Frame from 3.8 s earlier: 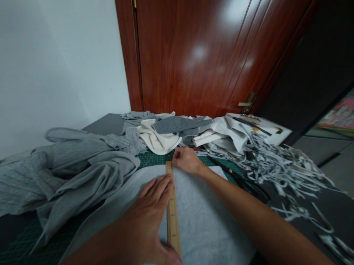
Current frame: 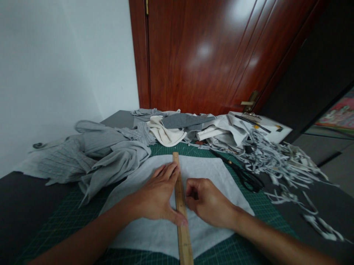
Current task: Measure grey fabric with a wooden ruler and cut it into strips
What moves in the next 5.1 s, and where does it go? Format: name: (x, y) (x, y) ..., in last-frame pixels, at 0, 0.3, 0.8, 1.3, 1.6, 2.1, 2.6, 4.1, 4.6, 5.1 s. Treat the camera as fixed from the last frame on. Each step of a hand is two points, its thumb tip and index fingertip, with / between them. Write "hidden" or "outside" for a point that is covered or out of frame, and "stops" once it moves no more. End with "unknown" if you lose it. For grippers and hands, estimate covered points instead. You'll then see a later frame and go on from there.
wooden ruler: (180, 202) (180, 203) (180, 204) (180, 204) (181, 203) (180, 195) (174, 194) (114, 152) stops
blue tailor's chalk: hidden hidden hidden hidden (201, 203) (212, 185) hidden hidden hidden hidden
light grey fabric panel: (185, 194) (185, 194) (185, 194) (185, 194) (185, 194) (185, 194) (185, 194) (185, 194) (179, 194) (174, 193)
black tailor's scissors: (236, 168) (236, 168) (236, 168) (236, 168) (236, 168) (236, 168) (236, 168) (239, 166) (238, 167) (251, 170)
left hand: (186, 222)/(182, 170) (187, 223)/(181, 169) (187, 224)/(180, 168) (186, 223)/(181, 168) (188, 224)/(183, 170) (186, 221)/(186, 169) (176, 196)/(178, 188) (141, 159)/(145, 159) unknown
right hand: (191, 200)/(190, 203) (193, 213)/(191, 216) (201, 246)/(198, 246) (203, 243)/(206, 239) (201, 206)/(199, 202) (215, 187)/(210, 185) (258, 164)/(255, 165) (250, 177)/(240, 172) (250, 179)/(235, 166) (243, 174)/(245, 175)

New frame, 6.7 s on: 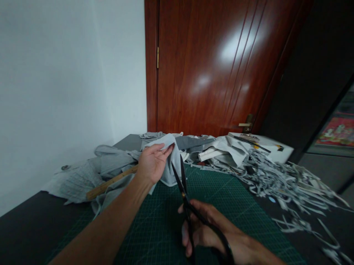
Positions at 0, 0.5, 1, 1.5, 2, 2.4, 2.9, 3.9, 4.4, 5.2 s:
light grey fabric panel: (170, 153) (175, 151) (176, 155) (175, 160) stops
black tailor's scissors: (186, 203) (188, 196) (190, 198) (188, 200) (187, 201) stops
left hand: (165, 146)/(155, 150) (171, 155)/(161, 167) (174, 155)/(163, 172) (173, 166)/(167, 154) (175, 163)/(161, 177) (177, 166)/(165, 180) (179, 168)/(165, 181) (178, 171)/(167, 182) (178, 170)/(166, 183) (175, 164)/(166, 178)
right hand: (195, 245)/(181, 214) (187, 223)/(181, 202) (188, 224)/(183, 206) (186, 227)/(182, 209) (185, 229)/(181, 210) (185, 230)/(180, 210) (186, 227)/(181, 210) (180, 221)/(183, 212) (179, 220)/(182, 214) (176, 221)/(181, 216)

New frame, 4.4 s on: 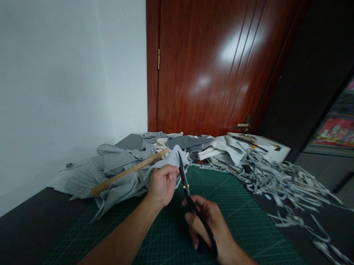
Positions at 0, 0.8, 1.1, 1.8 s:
left hand: (178, 167)/(167, 179) (176, 161)/(167, 174) (171, 158)/(170, 152) (171, 166)/(165, 146)

